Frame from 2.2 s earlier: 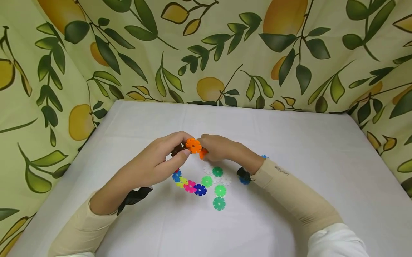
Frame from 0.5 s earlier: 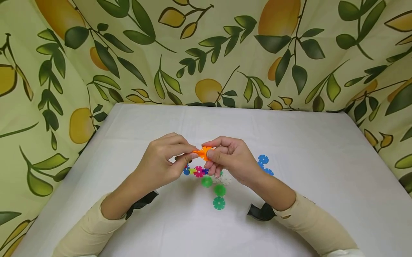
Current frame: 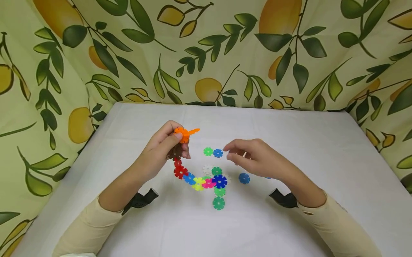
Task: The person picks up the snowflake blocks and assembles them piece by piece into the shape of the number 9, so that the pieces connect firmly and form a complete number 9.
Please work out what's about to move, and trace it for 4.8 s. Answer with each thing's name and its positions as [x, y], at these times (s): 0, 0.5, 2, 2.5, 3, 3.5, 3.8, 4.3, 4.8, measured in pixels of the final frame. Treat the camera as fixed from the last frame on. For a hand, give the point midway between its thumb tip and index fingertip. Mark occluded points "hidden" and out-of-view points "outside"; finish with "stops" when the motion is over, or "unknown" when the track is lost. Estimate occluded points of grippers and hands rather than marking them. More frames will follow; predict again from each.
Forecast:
multicolored snowflake block chain: [184, 174] [179, 175] [194, 171] [194, 173] [194, 174] [193, 181] [194, 177] [196, 181] [191, 179]
orange snowflake block: [193, 131] [191, 140] [209, 164] [209, 164] [210, 167] [207, 158] [211, 164] [213, 168] [205, 164]
white snowflake block: hidden hidden [223, 165] [223, 165] [224, 167] [233, 159] [227, 165] [225, 168] [217, 164]
left hand: [183, 136] [197, 145] [212, 168] [212, 168] [215, 171] [212, 163] [215, 168] [218, 172] [210, 169]
right hand: [227, 158] [244, 184] [224, 173] [225, 175] [225, 176] [234, 167] [228, 174] [228, 178] [217, 171]

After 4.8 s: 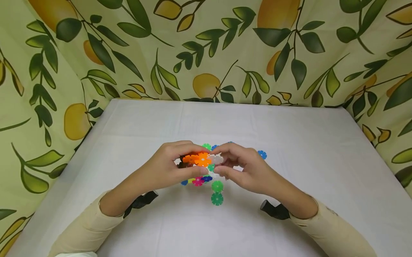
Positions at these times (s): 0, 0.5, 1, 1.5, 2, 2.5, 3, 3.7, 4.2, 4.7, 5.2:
multicolored snowflake block chain: [189, 175] [183, 180] [178, 187] [179, 186] [186, 183] [189, 184] [196, 181] [187, 173] [177, 168] [178, 167] [188, 170]
orange snowflake block: [203, 159] [187, 154] [185, 159] [187, 158] [191, 159] [193, 160] [196, 165] [181, 156] [167, 150] [165, 151] [175, 157]
white snowflake block: [216, 159] [198, 151] [195, 155] [197, 154] [203, 156] [203, 157] [205, 159] [190, 151] [173, 141] [171, 142] [182, 150]
white snowflake block: hidden hidden hidden [222, 171] [218, 159] [215, 161] [214, 163] [202, 154] [186, 142] [184, 142] [194, 152]
white snowflake block: hidden [205, 165] [205, 165] [205, 165] hidden hidden hidden hidden hidden hidden [224, 153]
teal green snowflake block: [211, 167] [220, 158] [222, 160] [226, 161] stops
left hand: [208, 165] [197, 156] [200, 161] [201, 161] [203, 163] [204, 164] [207, 167] [196, 156] [192, 145] [192, 148] [202, 158]
right hand: [216, 167] [222, 173] [221, 179] [227, 180] [220, 160] [219, 161] [219, 163] [215, 154] [210, 179] [223, 179] [225, 158]

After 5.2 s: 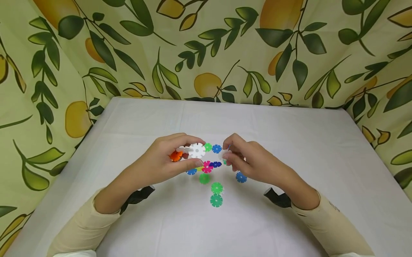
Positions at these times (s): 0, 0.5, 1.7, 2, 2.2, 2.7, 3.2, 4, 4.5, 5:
multicolored snowflake block chain: [189, 169] [194, 177] [192, 175] [183, 174] [184, 174] [181, 173] [183, 172] [189, 177] [196, 174] [198, 179]
orange snowflake block: [177, 156] [185, 163] [178, 165] [174, 158] [173, 158] [172, 156] hidden hidden [179, 163] hidden
white snowflake block: [183, 149] [192, 156] [182, 158] [178, 156] [176, 154] [169, 149] [163, 144] [175, 152] [182, 158] [185, 162]
white snowflake block: [196, 151] [204, 159] [193, 157] [182, 152] [181, 151] [178, 149] hidden hidden hidden hidden
white snowflake block: [225, 153] [218, 158] [204, 154] [193, 149] [191, 148] [190, 147] [183, 136] [196, 147] [205, 155] [208, 156]
white snowflake block: [216, 177] [216, 177] [216, 177] [216, 177] hidden hidden hidden [237, 144] [224, 156] [219, 160]
left hand: [204, 157] [211, 166] [204, 161] [194, 154] [194, 153] [194, 151] [186, 141] [198, 149] [205, 159] [209, 162]
right hand: [226, 158] [221, 163] [222, 166] [232, 193] [223, 192] [221, 194] [220, 194] [239, 149] [226, 157] [221, 162]

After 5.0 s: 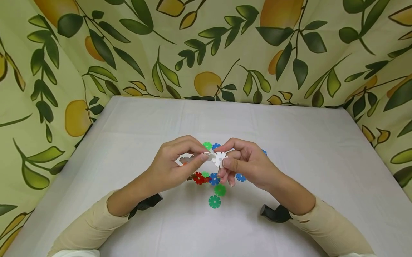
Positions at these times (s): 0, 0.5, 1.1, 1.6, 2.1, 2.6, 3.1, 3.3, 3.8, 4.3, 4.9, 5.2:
multicolored snowflake block chain: [198, 178] [196, 191] [193, 171] [194, 168] [197, 176] [201, 176] [205, 173] [205, 173] [205, 173] [206, 175] [202, 172] [200, 169]
white snowflake block: [185, 161] [180, 154] [174, 148] [173, 149] [182, 156] [186, 163] hidden hidden hidden hidden hidden hidden
white snowflake block: hidden hidden [178, 144] [175, 146] [185, 152] [190, 160] hidden hidden hidden hidden hidden hidden
white snowflake block: [208, 155] [203, 154] [184, 141] [180, 143] [190, 149] [195, 156] [199, 161] [199, 161] [200, 164] [200, 169] [185, 150] [175, 143]
white snowflake block: [220, 159] [212, 160] [196, 142] [193, 141] [202, 149] [208, 157] [210, 163] [211, 163] [210, 165] [210, 170] [196, 148] [186, 141]
blue snowflake block: [241, 176] [241, 176] [241, 176] [241, 178] [233, 139] [222, 156] [223, 161] [224, 163] [224, 164] [220, 168] [208, 145] [198, 135]
left hand: [210, 161] [207, 157] [201, 145] [198, 145] [207, 152] [212, 162] [215, 166] [216, 166] [214, 169] [214, 173] [205, 149] [199, 141]
right hand: [221, 161] [215, 160] [238, 165] [243, 180] [233, 146] [223, 164] [227, 167] [229, 169] [229, 171] [223, 174] [262, 162] [266, 167]

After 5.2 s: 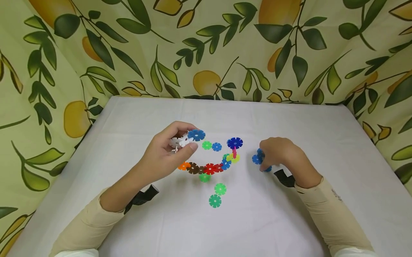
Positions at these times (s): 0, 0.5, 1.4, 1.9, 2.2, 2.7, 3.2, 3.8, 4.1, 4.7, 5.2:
multicolored snowflake block chain: [200, 168] [200, 170] [206, 181] [207, 183] [208, 183] [209, 184] [212, 172] [216, 180] [215, 175] [208, 159] [208, 162]
orange snowflake block: [182, 166] [183, 165] hidden hidden hidden hidden [194, 171] [202, 181] [201, 177] hidden hidden
white snowflake block: hidden hidden hidden hidden hidden hidden [187, 165] [194, 176] [193, 174] hidden hidden
white snowflake block: hidden hidden hidden hidden hidden hidden [183, 157] [192, 167] hidden hidden hidden
white snowflake block: [174, 143] [174, 143] hidden hidden hidden hidden [182, 148] [191, 159] hidden hidden hidden
white snowflake block: [185, 141] [182, 142] [191, 163] [192, 167] [192, 169] [192, 169] hidden hidden hidden hidden hidden
blue snowflake block: [196, 135] [192, 134] [207, 159] [207, 160] [206, 162] [207, 161] [186, 128] [198, 141] [194, 148] [187, 149] [189, 150]
blue snowflake block: [268, 168] [269, 170] [222, 163] [219, 163] [219, 164] [219, 164] [197, 124] [209, 138] [206, 145] [200, 147] [202, 149]
blue snowflake block: [257, 159] [257, 159] hidden hidden hidden hidden hidden hidden hidden [255, 157] [241, 136]
left hand: [198, 140] [194, 139] [209, 162] [211, 166] [211, 167] [210, 164] [190, 131] [201, 140] [209, 145] [207, 151] [209, 154]
right hand: [266, 166] [262, 169] [227, 161] [225, 162] [225, 163] [224, 161] [230, 137] [224, 140] [225, 142] [257, 162] [242, 142]

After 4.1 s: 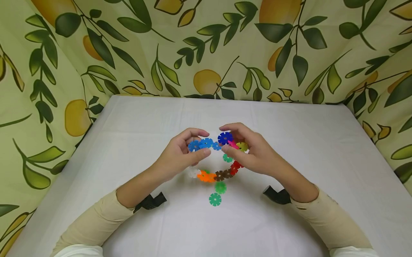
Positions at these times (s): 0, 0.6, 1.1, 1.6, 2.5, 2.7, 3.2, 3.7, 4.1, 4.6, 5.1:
multicolored snowflake block chain: [215, 173] [208, 157] [209, 161] [210, 167] [212, 167] [214, 162] [204, 162] [201, 171] [207, 173] [212, 183] [211, 172]
orange snowflake block: [202, 176] hidden hidden hidden hidden hidden hidden [183, 172] [191, 174] [196, 184] [197, 173]
blue snowflake block: [194, 146] [188, 147] [189, 149] [194, 153] [196, 158] [194, 155] [183, 150] [179, 147] [182, 150] [187, 155] [190, 155]
blue snowflake block: [206, 143] [200, 146] [202, 148] [207, 153] [208, 159] [207, 154] [192, 150] [187, 148] [191, 148] [195, 153] [197, 153]
blue snowflake block: hidden [255, 156] [241, 135] [221, 150] [219, 156] [220, 153] [203, 149] [200, 147] [201, 146] [208, 151] [208, 152]
blue snowflake block: [263, 151] [263, 151] [263, 151] [263, 151] [263, 151] [262, 149] [261, 145] [262, 146] [240, 128] [219, 156] [219, 155]
left hand: [209, 144] [208, 150] [210, 153] [213, 157] [215, 163] [215, 159] [205, 154] [202, 150] [202, 148] [207, 153] [210, 156]
right hand: [225, 141] [257, 161] [242, 141] [224, 154] [219, 159] [223, 154] [262, 150] [264, 148] [243, 130] [221, 152] [221, 151]

